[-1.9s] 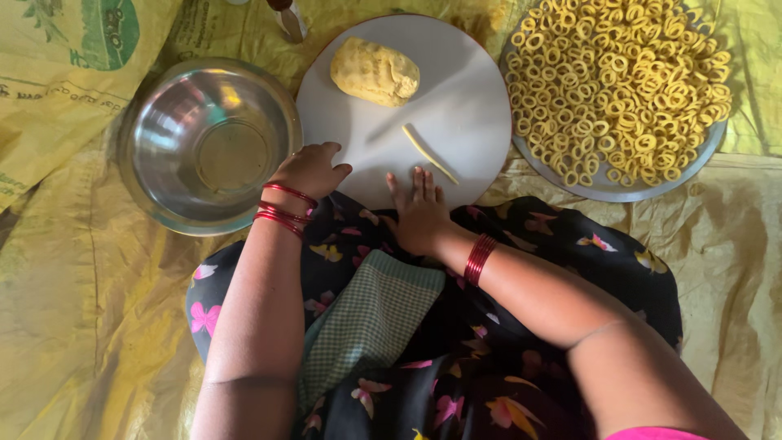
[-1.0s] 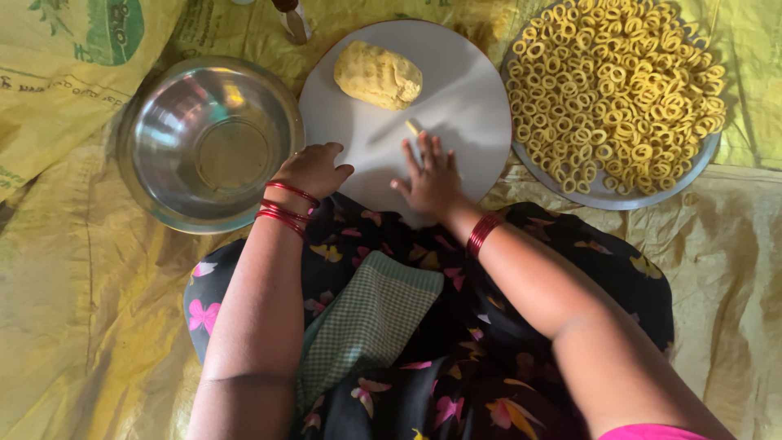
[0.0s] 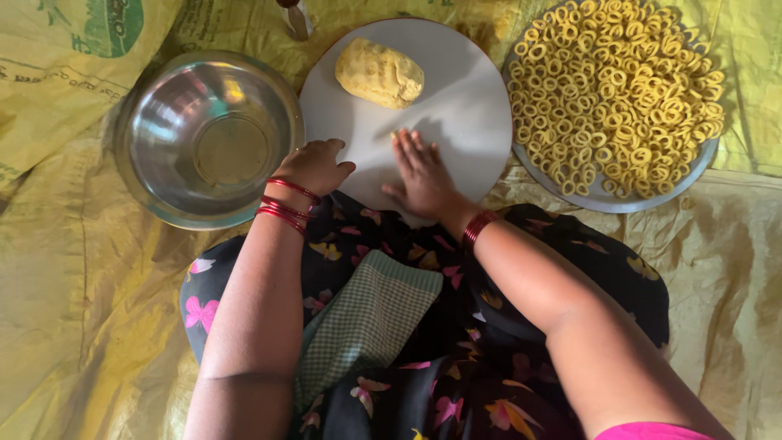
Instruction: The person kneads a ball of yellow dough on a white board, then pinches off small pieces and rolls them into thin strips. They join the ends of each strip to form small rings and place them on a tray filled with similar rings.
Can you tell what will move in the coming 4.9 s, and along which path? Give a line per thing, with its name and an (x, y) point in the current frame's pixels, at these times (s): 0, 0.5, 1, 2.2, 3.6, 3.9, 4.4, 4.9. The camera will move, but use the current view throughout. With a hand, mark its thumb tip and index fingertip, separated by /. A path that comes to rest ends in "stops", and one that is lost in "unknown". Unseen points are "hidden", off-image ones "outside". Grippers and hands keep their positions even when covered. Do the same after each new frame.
thin yellow dough strip: (395, 137) (419, 136) (386, 151) (431, 147) (383, 148) (399, 147) (402, 151) (416, 162)
right hand: (384, 187)/(399, 140) (413, 161)/(432, 117) (390, 163)/(407, 121) (443, 123)/(469, 89) (384, 181)/(390, 140) (395, 170)/(408, 127) (396, 161)/(404, 125) (416, 146)/(422, 111)

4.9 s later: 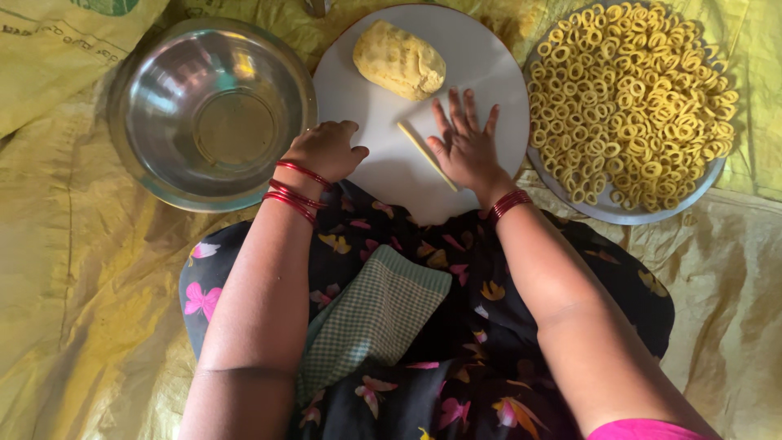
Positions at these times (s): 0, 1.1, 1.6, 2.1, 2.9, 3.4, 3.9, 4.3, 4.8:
thin yellow dough strip: (426, 155) (392, 137) (415, 134) (401, 127) (434, 150) (377, 143) (403, 127) (392, 126) (373, 142)
right hand: (429, 138)/(437, 102) (386, 179)/(397, 132) (406, 157)/(420, 114) (397, 166)/(405, 124) (453, 119)/(468, 87) (371, 210)/(365, 165) (397, 164)/(409, 119) (391, 170)/(399, 125) (374, 205)/(367, 161)

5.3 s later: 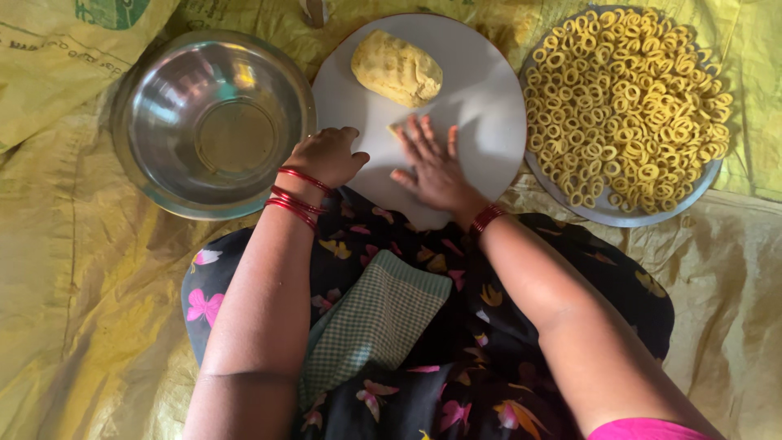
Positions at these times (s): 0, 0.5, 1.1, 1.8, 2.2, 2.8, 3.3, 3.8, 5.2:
thin yellow dough strip: (395, 131) (403, 135) (407, 165) (418, 178) (418, 178) (415, 175) (410, 181) (413, 160) (416, 153)
short yellow dough strip: hidden hidden hidden hidden hidden hidden (474, 201) (460, 182) (460, 182)
left hand: (364, 158)/(351, 141) (367, 157)/(352, 137) (369, 157)/(359, 135) (400, 161)/(407, 155) (404, 161)/(403, 157) (427, 160)/(421, 167) (419, 155)/(419, 156) (403, 133)/(410, 131) (408, 128)/(409, 140)
right hand: (391, 172)/(401, 127) (400, 162)/(409, 118) (458, 108)/(470, 70) (516, 106)/(494, 106) (488, 118)/(478, 111) (430, 167)/(425, 152) (452, 144)/(447, 135) (431, 176)/(423, 170) (437, 171)/(425, 138)

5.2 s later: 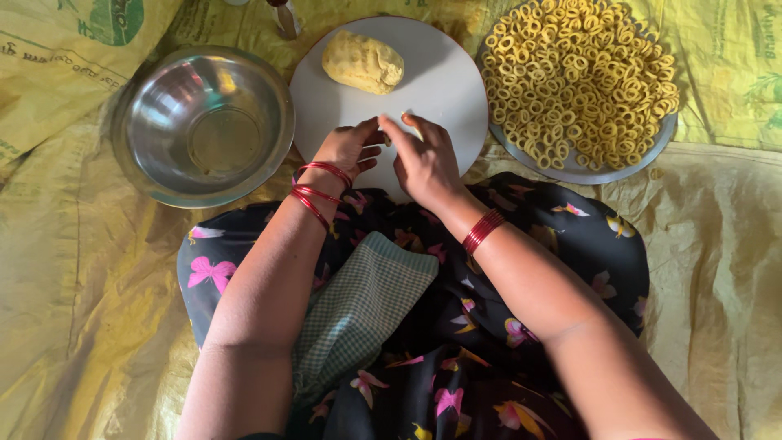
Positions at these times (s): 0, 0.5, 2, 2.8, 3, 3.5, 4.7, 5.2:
thin yellow dough strip: (386, 134) (387, 126) (389, 124) (401, 149) (398, 139) (424, 120) (592, 145) hidden
left hand: (378, 117)/(381, 130) (392, 128)/(389, 132) (388, 133)/(390, 126) (402, 156)/(390, 149) (406, 142)/(382, 150) (388, 114)/(385, 141) (400, 121)/(391, 128) (402, 123)/(395, 126)
right hand: (406, 147)/(389, 112) (449, 120)/(463, 91) (441, 126)/(452, 100) (418, 134)/(400, 135) (418, 132)/(399, 136) (439, 116)/(423, 123) (604, 119)/(595, 143) (566, 114)/(571, 123)

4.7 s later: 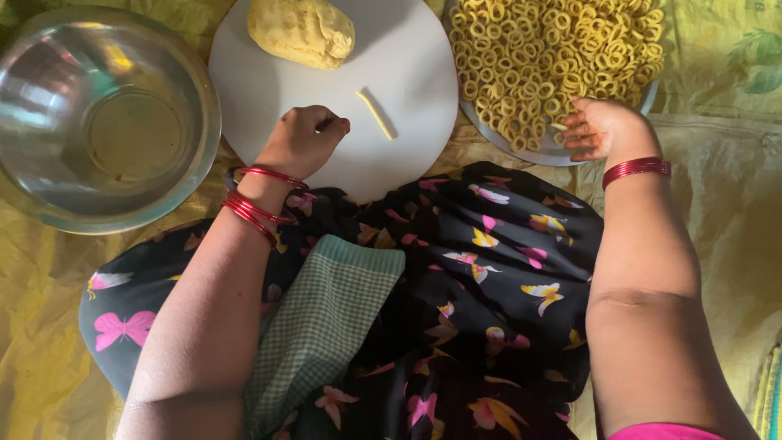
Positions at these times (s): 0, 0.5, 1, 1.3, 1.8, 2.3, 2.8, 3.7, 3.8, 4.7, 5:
short yellow dough strip: (376, 114) (376, 114) (360, 112) (344, 131) (356, 147) (352, 149) (345, 160) (343, 164) (348, 161) (341, 170) (346, 154)
left hand: (345, 125)/(337, 130) (347, 127)/(341, 127) (338, 128)/(328, 131) (336, 116)/(328, 121) (338, 130)/(362, 135) (338, 128)/(346, 120) (354, 148)/(363, 143) (350, 145)/(362, 139) (350, 147)/(362, 142) (347, 146)/(360, 145) (332, 120)/(358, 135)
right hand: (572, 98)/(563, 124) (533, 95)/(538, 102) (367, 122)/(372, 107) (353, 119)/(354, 116) (399, 115)/(395, 105) (390, 128)/(388, 124) (372, 140)/(360, 129) (387, 152)/(357, 135) (380, 151)/(359, 119) (378, 151)/(353, 121) (380, 148)/(374, 105)

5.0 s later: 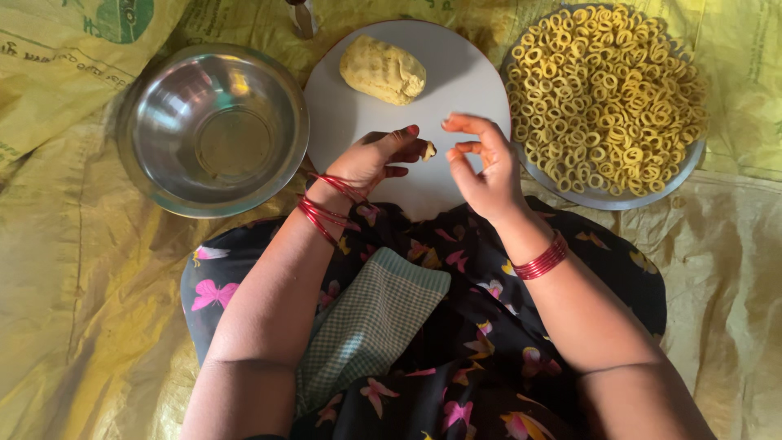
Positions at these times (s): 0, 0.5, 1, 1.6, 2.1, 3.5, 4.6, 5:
short yellow dough strip: (429, 150) (433, 144) (433, 141) (446, 138) (443, 135) (437, 152) (428, 138) (413, 130)
left hand: (409, 128)/(426, 146) (425, 148)/(435, 141) (430, 153)/(429, 144) (418, 174)/(439, 157) (435, 175)/(439, 152) (430, 156)/(433, 154) (415, 133)/(425, 134) (402, 114)/(411, 128)
right hand: (450, 155)/(451, 117) (442, 147)/(439, 138) (443, 145)/(438, 139) (463, 131)/(459, 128) (471, 130)/(467, 125) (443, 153)/(439, 130) (440, 147)/(432, 134) (465, 134)/(469, 107)

